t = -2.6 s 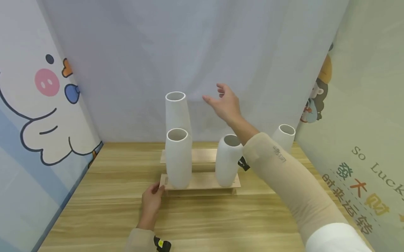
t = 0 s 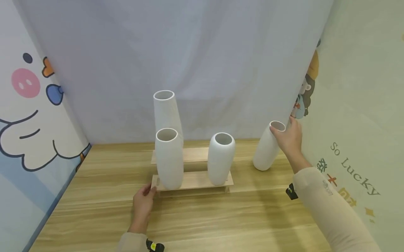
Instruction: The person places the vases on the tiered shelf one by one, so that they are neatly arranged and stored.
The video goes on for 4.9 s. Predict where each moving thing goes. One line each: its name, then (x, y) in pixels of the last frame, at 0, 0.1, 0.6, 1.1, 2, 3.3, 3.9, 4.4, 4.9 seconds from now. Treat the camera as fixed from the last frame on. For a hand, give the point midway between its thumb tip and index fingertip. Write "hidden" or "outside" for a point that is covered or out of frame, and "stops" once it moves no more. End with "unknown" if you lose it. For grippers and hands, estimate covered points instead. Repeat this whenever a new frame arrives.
tall white ceramic vase: (268, 146) (268, 146) (270, 147) (270, 147) (268, 146) (254, 131) (242, 125) (231, 120) (222, 120)
right hand: (274, 121) (274, 123) (272, 133) (269, 134) (266, 132) (257, 115) (246, 110) (234, 107) (226, 108)

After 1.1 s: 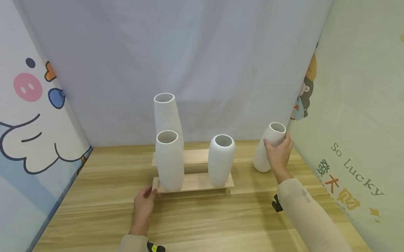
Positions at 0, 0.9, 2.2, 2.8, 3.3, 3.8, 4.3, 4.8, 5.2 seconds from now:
tall white ceramic vase: (269, 148) (266, 147) (251, 131) (239, 126) (228, 121) (220, 121) (218, 123) stops
right hand: (269, 135) (267, 134) (257, 116) (246, 111) (234, 108) (226, 110) (221, 112) stops

